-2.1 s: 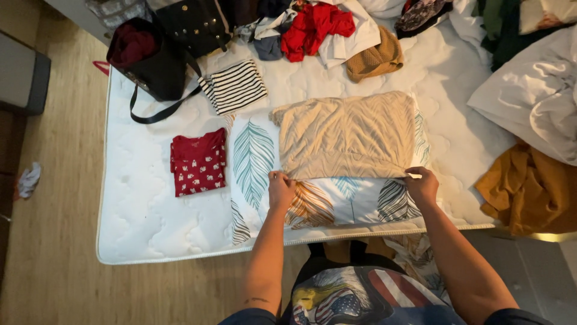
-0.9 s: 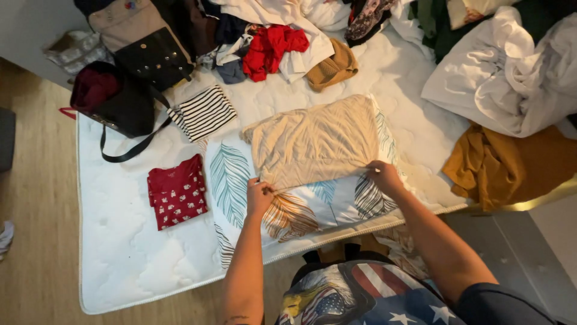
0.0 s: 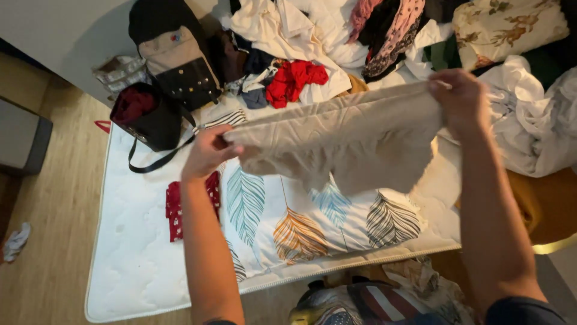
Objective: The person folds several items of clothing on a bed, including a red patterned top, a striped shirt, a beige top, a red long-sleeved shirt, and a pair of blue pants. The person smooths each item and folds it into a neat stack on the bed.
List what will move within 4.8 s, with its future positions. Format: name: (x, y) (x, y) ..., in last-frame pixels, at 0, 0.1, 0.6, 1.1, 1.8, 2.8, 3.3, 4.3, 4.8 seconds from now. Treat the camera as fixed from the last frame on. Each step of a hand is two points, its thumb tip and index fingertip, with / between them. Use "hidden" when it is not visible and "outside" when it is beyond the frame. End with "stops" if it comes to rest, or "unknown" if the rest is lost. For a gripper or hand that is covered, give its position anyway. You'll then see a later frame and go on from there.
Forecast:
beige patterned garment: (341, 140) (334, 162) (335, 196) (333, 199) (335, 194) (314, 114) (323, 114) (326, 178) (323, 166)
left hand: (239, 150)/(239, 142) (257, 145)/(254, 139) (322, 168)/(315, 168) (325, 169)/(322, 166) (329, 169)/(330, 163) (260, 110)/(274, 99) (283, 91)/(285, 78) (302, 230)/(315, 224) (295, 164)/(287, 145)
right hand: (428, 88)/(429, 82) (416, 101)/(422, 101) (340, 163)/(342, 162) (335, 165)/(332, 166) (335, 171)/(327, 145) (350, 98)/(350, 80) (360, 83)/(363, 78) (369, 219)/(363, 213) (350, 158)/(347, 157)

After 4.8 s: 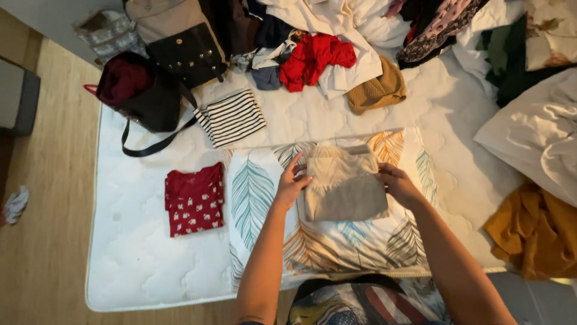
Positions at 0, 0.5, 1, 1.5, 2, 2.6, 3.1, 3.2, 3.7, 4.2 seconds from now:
beige patterned garment: (344, 183) (347, 179) (346, 180) (345, 181) (345, 189) (346, 194) (330, 186) (323, 181) (250, 131) (241, 116)
left hand: (312, 180)/(304, 153) (316, 166)/(300, 143) (322, 211)/(302, 192) (302, 201)/(302, 200) (304, 204)/(299, 204) (316, 201)/(322, 182) (299, 206)/(301, 179) (292, 199)/(291, 172) (227, 152)/(221, 128) (226, 140)/(202, 129)
right hand: (377, 177)/(373, 172) (373, 170)/(375, 159) (377, 199)/(386, 184) (387, 197)/(388, 187) (382, 204)/(388, 197) (368, 199)/(370, 175) (355, 190)/(342, 175) (349, 182)/(335, 166) (273, 134)/(261, 116) (262, 129)/(259, 108)

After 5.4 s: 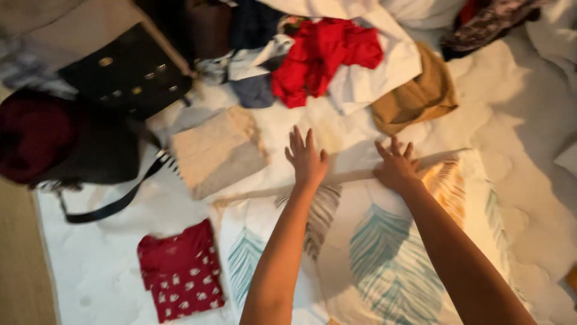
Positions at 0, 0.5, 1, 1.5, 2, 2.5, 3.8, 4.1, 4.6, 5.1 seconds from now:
red long-sleeved shirt: (322, 56) (322, 56) (312, 66) (339, 123) (360, 318) outside (380, 256) (369, 235) (400, 275) outside
left hand: (323, 152)/(307, 129) (373, 70)/(375, 45) (356, 105)/(346, 107) (363, 176)/(361, 167) (328, 282)/(359, 268) outside outside/(383, 298) (388, 292)/(402, 275) outside/(399, 299) outside
right hand: (373, 173)/(375, 140) (373, 174)/(370, 141) (374, 180)/(369, 144) (368, 165)/(368, 137) (360, 273)/(362, 235) (454, 309)/(465, 277) (397, 291)/(394, 288) (420, 264)/(405, 261) (445, 188)/(430, 179) outside

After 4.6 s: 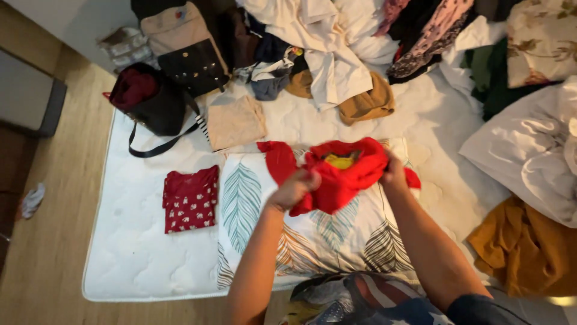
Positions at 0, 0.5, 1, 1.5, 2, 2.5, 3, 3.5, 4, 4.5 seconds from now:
red long-sleeved shirt: (338, 174) (355, 152) (341, 180) (335, 155) (315, 154) (323, 197) (326, 197) (324, 191) (331, 190) (328, 195)
left hand: (319, 176)/(328, 167) (217, 151)/(256, 142) (296, 201)/(272, 190) (253, 148)/(262, 144) (245, 163)/(215, 127) (243, 210)/(256, 202) (287, 196)/(279, 208) (282, 194)/(286, 194) (275, 187)/(265, 177) (275, 186)/(275, 194)
right hand: (382, 148)/(373, 144) (483, 118)/(467, 106) (382, 201)/(399, 198) (417, 148)/(410, 143) (434, 153)/(437, 144) (413, 195)/(406, 188) (313, 229)/(313, 224) (311, 220)/(315, 206) (320, 211)/(314, 219) (282, 248)/(284, 238)

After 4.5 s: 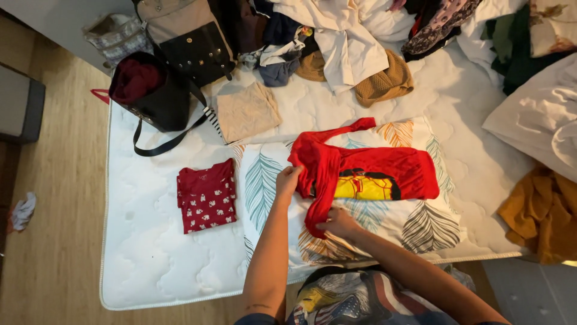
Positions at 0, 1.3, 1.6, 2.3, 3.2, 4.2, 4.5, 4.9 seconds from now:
red long-sleeved shirt: (359, 172) (346, 138) (351, 74) (348, 166) (348, 170) (351, 169) (347, 167) (343, 170)
left hand: (301, 166)/(300, 174) (246, 114)/(245, 111) (215, 49)/(210, 51) (277, 189)/(273, 188) (280, 218)/(285, 208) (288, 180)/(280, 173) (287, 180)/(285, 173) (286, 179)/(278, 169)
right hand: (317, 227)/(317, 218) (440, 118)/(439, 116) (486, 55)/(495, 50) (432, 183)/(435, 174) (428, 171)/(431, 157) (321, 171)/(310, 160) (299, 177)/(288, 171) (353, 131)/(354, 131)

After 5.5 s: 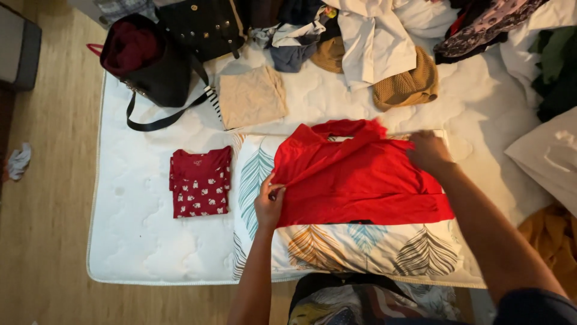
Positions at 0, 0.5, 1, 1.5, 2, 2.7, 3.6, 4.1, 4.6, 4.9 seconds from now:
left hand: (284, 188)/(272, 173) (285, 189)/(275, 175) (283, 188)/(275, 173) (289, 191)/(283, 182) (287, 199)/(286, 191) (293, 197)/(290, 191) (293, 207)/(295, 205) (336, 191)/(313, 169) (274, 157)/(269, 162) (294, 139)/(280, 144)
right hand: (409, 152)/(411, 142) (355, 157)/(341, 151) (398, 135)/(396, 131) (429, 144)/(429, 139) (437, 178)/(448, 172) (435, 177)/(442, 167) (435, 201)/(444, 186) (395, 196)/(408, 175) (389, 170)/(399, 149) (392, 154)/(398, 137)

